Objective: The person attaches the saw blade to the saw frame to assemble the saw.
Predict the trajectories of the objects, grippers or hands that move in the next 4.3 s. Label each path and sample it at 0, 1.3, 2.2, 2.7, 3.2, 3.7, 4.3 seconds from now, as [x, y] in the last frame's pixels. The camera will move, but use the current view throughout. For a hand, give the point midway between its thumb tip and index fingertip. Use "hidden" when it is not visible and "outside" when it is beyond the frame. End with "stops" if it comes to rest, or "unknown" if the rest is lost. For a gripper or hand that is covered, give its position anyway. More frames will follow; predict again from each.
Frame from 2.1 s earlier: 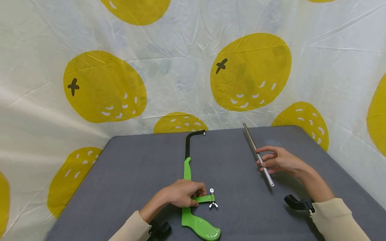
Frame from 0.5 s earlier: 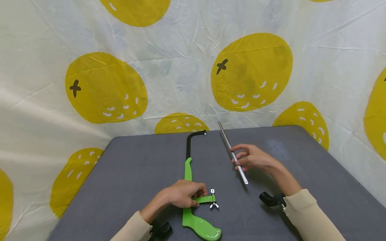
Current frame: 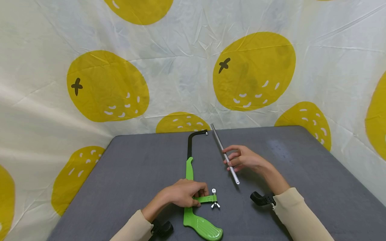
thin metal saw blade: [224, 153] [222, 159] [221, 159] [221, 159] [217, 159] [212, 160] [211, 160]
right hand: [230, 158] [227, 163] [226, 162] [226, 164] [221, 166] [216, 172] [215, 172]

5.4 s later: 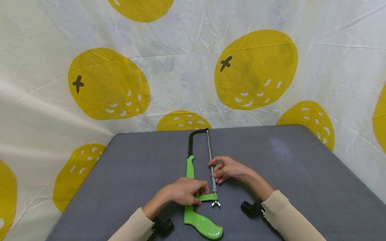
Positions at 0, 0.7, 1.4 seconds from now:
right hand: [215, 171] [221, 172] [228, 207]

